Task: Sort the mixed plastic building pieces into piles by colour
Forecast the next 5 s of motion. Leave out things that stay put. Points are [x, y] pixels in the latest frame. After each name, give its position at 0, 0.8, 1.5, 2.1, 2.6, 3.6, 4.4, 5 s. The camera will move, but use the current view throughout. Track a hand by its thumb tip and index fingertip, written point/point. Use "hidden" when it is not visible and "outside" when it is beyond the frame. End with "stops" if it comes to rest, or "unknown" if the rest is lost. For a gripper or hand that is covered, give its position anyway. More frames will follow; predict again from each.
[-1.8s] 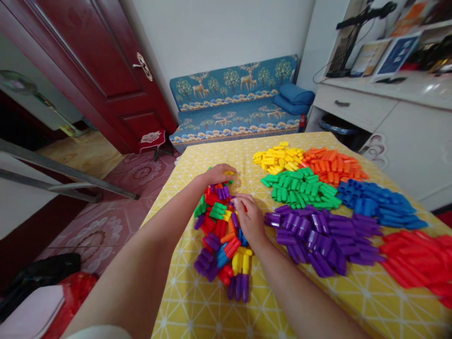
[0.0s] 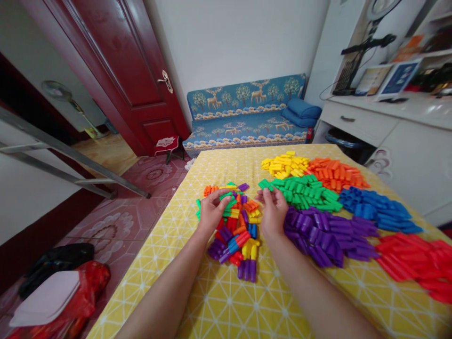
small yellow plastic piece: hidden hidden hidden hidden hidden [233, 201] [244, 195] [253, 167]
green plastic piece: [228, 202] [240, 194] hidden hidden hidden hidden hidden hidden
green plastic piece: hidden hidden [226, 206] [235, 199] [240, 198] hidden hidden hidden
left hand: [231, 197]/[230, 192] [238, 201]/[236, 191] [223, 211]/[232, 206] [238, 204]/[238, 196] [232, 212]/[236, 194] [232, 202]/[237, 199] [238, 212]/[239, 211] [238, 211]/[238, 212]
right hand: [268, 188]/[267, 189] [237, 198]/[238, 198] [251, 195]/[250, 194] [237, 203]/[236, 202] [239, 202]/[241, 196] [233, 204]/[234, 196] [247, 194]/[247, 191] [259, 187]/[255, 181]

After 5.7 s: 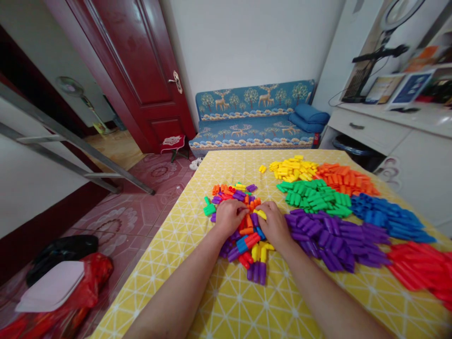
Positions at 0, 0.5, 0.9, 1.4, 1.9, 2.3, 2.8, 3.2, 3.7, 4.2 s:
wide yellow plastic piece: [261, 215] [257, 216] [263, 212] [253, 219] [255, 216] [257, 214] [251, 212] [252, 209] [254, 210] [260, 206]
left hand: [248, 210]/[248, 209] [251, 210]/[253, 205] [248, 209]/[251, 205] [248, 207]/[251, 202] [247, 205]/[252, 204] [250, 209]/[253, 206] [256, 217]/[253, 206] [253, 215]/[253, 204] stops
right hand: [260, 214]/[255, 209] [250, 215]/[248, 209] [257, 210]/[255, 207] [245, 220]/[241, 217] [248, 215]/[244, 211] [251, 212]/[246, 207] [256, 210]/[247, 207] [254, 211]/[249, 205] [254, 211]/[249, 205] [262, 205]/[261, 202]

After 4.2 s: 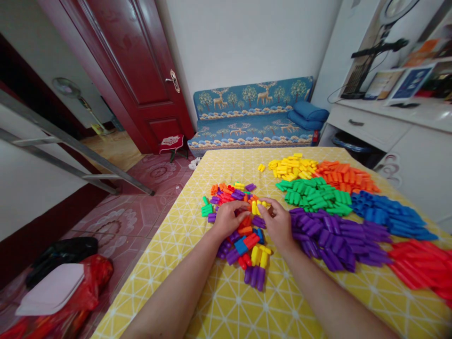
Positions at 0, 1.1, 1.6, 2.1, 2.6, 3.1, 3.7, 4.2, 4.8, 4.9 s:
left hand: [250, 213]/[251, 206] [246, 210]/[250, 210] [239, 205]/[243, 195] [236, 208]/[245, 200] [241, 204]/[241, 200] [249, 214]/[250, 210] [246, 210]/[247, 206] stops

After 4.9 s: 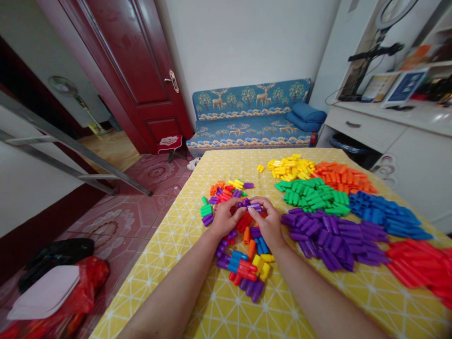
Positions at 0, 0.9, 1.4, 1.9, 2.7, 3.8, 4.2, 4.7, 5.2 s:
small purple plastic piece: hidden hidden hidden hidden hidden hidden hidden [270, 208] [318, 218]
left hand: [244, 208]/[245, 203] [245, 209]/[245, 204] [245, 209]/[246, 205] [245, 209]/[246, 204] [241, 204]/[245, 199] [253, 221]/[252, 211] [249, 217]/[251, 212] [242, 207]/[243, 206] [228, 198]/[223, 189]
right hand: [251, 208]/[252, 204] [252, 206]/[253, 203] [252, 205]/[253, 203] [253, 204]/[253, 202] [247, 210]/[244, 201] [353, 214]/[350, 217] [274, 221]/[268, 210] [270, 211]/[267, 205] [316, 212]/[312, 209]

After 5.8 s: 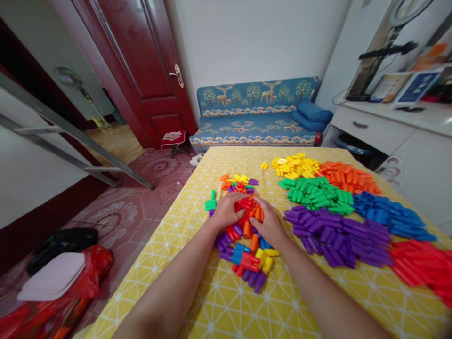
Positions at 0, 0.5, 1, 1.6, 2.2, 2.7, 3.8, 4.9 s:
red plastic piece: [246, 203] [254, 204] [257, 206] [256, 207] [256, 207] [256, 205] [269, 200] outside
left hand: [244, 210]/[251, 198] [251, 207]/[250, 201] [239, 191]/[242, 193] [228, 228]/[243, 209] [231, 231]/[243, 213] [248, 200]/[245, 186] unknown
right hand: [254, 217]/[253, 197] [255, 211]/[254, 200] [259, 207]/[257, 203] [258, 207]/[257, 204] [258, 207]/[257, 205] [260, 206]/[257, 203] [271, 202]/[271, 199] outside

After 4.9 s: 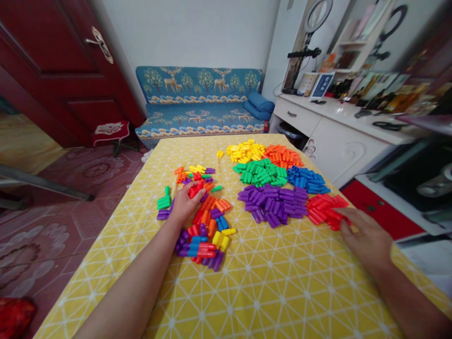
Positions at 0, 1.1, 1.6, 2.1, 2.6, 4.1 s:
red plastic piece: [196, 189] [203, 198] [281, 188] hidden hidden hidden
left hand: [205, 188]/[202, 184] [211, 202]/[212, 186] [200, 198]/[201, 193] [203, 191]/[207, 191] [193, 187]/[206, 185] [195, 188]/[210, 189]
right hand: [344, 221]/[335, 209] [213, 199]/[210, 196] [285, 189]/[289, 184] unknown

